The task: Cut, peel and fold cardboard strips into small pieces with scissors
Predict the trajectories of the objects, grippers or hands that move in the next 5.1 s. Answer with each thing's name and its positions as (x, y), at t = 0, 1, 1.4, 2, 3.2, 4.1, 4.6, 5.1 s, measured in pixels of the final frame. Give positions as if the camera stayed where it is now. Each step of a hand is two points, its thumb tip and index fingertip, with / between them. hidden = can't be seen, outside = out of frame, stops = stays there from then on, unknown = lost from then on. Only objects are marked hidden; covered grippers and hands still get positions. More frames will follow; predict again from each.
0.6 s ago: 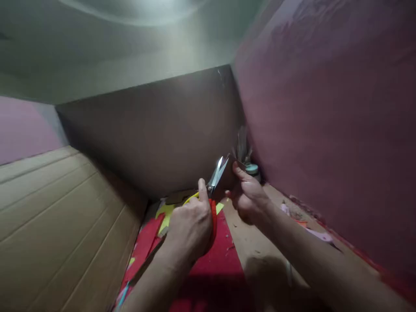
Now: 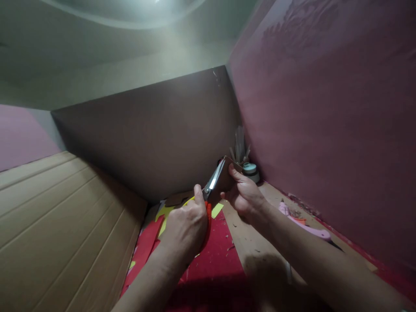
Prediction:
scissors with red and yellow handles: (205, 194) (209, 189) (209, 186) (170, 212) (180, 211) (178, 235) (172, 235) (168, 237)
long brown cardboard strip: (220, 186) (220, 187) (218, 190) (194, 211) (198, 211) (205, 196) (201, 210) (193, 233)
left hand: (192, 215)/(197, 187) (199, 208)/(203, 195) (209, 203)/(203, 200) (178, 221)/(178, 202) (190, 226)/(190, 205) (197, 247)/(200, 226) (187, 235)/(186, 221) (188, 237)/(187, 221)
right hand: (228, 164)/(225, 164) (228, 166)/(223, 165) (228, 166)/(225, 165) (236, 162)/(235, 162) (208, 189)/(210, 195) (200, 208)/(203, 209) (196, 218)/(195, 216) (193, 241)/(193, 231)

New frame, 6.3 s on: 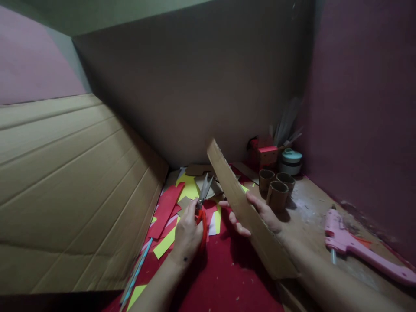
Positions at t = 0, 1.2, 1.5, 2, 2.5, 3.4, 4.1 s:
scissors with red and yellow handles: (200, 208) (203, 213) (197, 226) stops
long brown cardboard strip: (242, 206) (245, 215) (242, 214) (236, 216) (234, 216) (221, 209) (219, 212)
left hand: (203, 215)/(202, 201) (216, 222)/(212, 217) (276, 286)/(267, 279) (264, 276)/(264, 276) (258, 269)/(263, 269) (240, 247)/(238, 223) (231, 250)/(231, 242)
right hand: (245, 192)/(222, 206) (243, 190)/(222, 206) (235, 187)/(229, 193) (226, 190)/(223, 199) (221, 196)/(224, 207) (226, 209)/(222, 206) (226, 235)/(217, 229)

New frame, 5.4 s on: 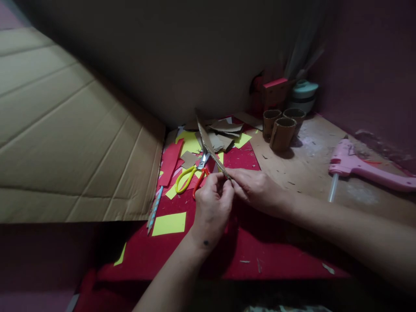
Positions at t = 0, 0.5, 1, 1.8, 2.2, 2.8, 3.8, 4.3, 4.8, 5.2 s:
left hand: (230, 181)/(229, 176) (226, 184)/(227, 196) (225, 184)/(231, 192) (226, 184)/(226, 193) (226, 185)/(228, 193) (228, 183)/(225, 195) (229, 183)/(227, 193) (231, 178)/(234, 186) (234, 177)/(229, 187) (236, 173)/(232, 183)
right hand: (231, 182)/(224, 181) (229, 186)/(226, 188) (228, 183)/(226, 186) (230, 182)/(232, 189) (233, 181)/(235, 189) (234, 182)/(235, 185) (233, 184)/(236, 185) (236, 176)/(237, 178) (241, 175)/(247, 177) (240, 173)/(241, 172)

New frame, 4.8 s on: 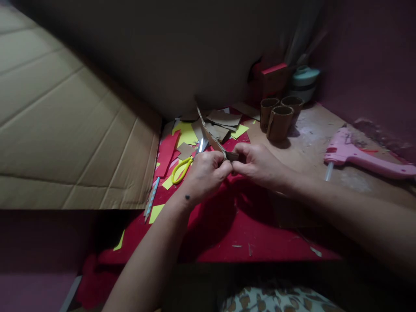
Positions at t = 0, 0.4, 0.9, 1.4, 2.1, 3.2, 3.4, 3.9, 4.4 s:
long brown cardboard strip: (211, 140) (213, 140) (213, 134) (216, 136) (217, 138) (223, 140) stops
left hand: (227, 166)/(221, 175) (229, 161)/(225, 171) (226, 161)/(223, 172) (230, 166)/(226, 178) (230, 169)/(225, 179) (230, 171)/(231, 174) (234, 175)/(237, 171) (228, 172)/(234, 162) (231, 172)/(236, 168)
right hand: (234, 164)/(240, 165) (234, 162)/(235, 161) (236, 162)/(244, 159) (234, 173)/(230, 174) (236, 181)/(231, 177) (238, 179)/(233, 176) (233, 177)/(234, 172) (235, 178)/(235, 171) (232, 173)/(221, 160)

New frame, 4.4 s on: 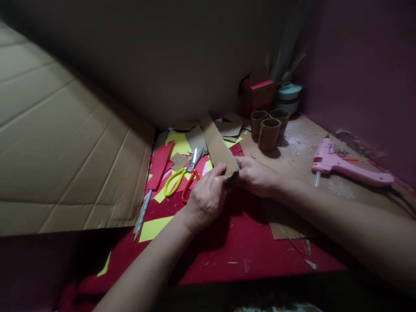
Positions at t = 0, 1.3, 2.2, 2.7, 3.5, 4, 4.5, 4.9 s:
long brown cardboard strip: (218, 151) (221, 156) (215, 139) (193, 145) (208, 153) (211, 160) (216, 154) (221, 155)
left hand: (225, 184)/(230, 180) (215, 182)/(222, 178) (220, 192)/(227, 167) (222, 179)/(218, 167) (223, 174)/(205, 156) (221, 183)/(222, 170) (216, 177)/(222, 167) (218, 178)/(223, 168)
right hand: (225, 186)/(214, 172) (224, 184)/(213, 176) (226, 173)/(217, 149) (228, 183)/(213, 167) (221, 168)/(217, 153) (217, 177)/(207, 177) (220, 178)/(210, 170) (219, 179)/(214, 168)

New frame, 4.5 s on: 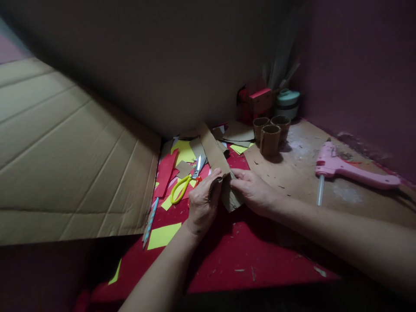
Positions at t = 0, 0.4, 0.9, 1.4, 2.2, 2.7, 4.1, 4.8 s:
long brown cardboard strip: (219, 162) (224, 162) (222, 158) (219, 169) (213, 162) (211, 162) (220, 173) (219, 167)
left hand: (220, 184)/(225, 174) (222, 185)/(226, 175) (221, 189)/(227, 176) (223, 195)/(231, 175) (224, 188)/(225, 171) (214, 185)/(220, 173) (227, 196)/(227, 173) (223, 194)/(230, 174)
right hand: (224, 185)/(214, 177) (222, 186)/(218, 175) (222, 183)/(214, 180) (223, 185)/(210, 182) (219, 189)/(214, 188) (216, 186)/(210, 188) (228, 201)/(211, 180) (217, 198)/(207, 184)

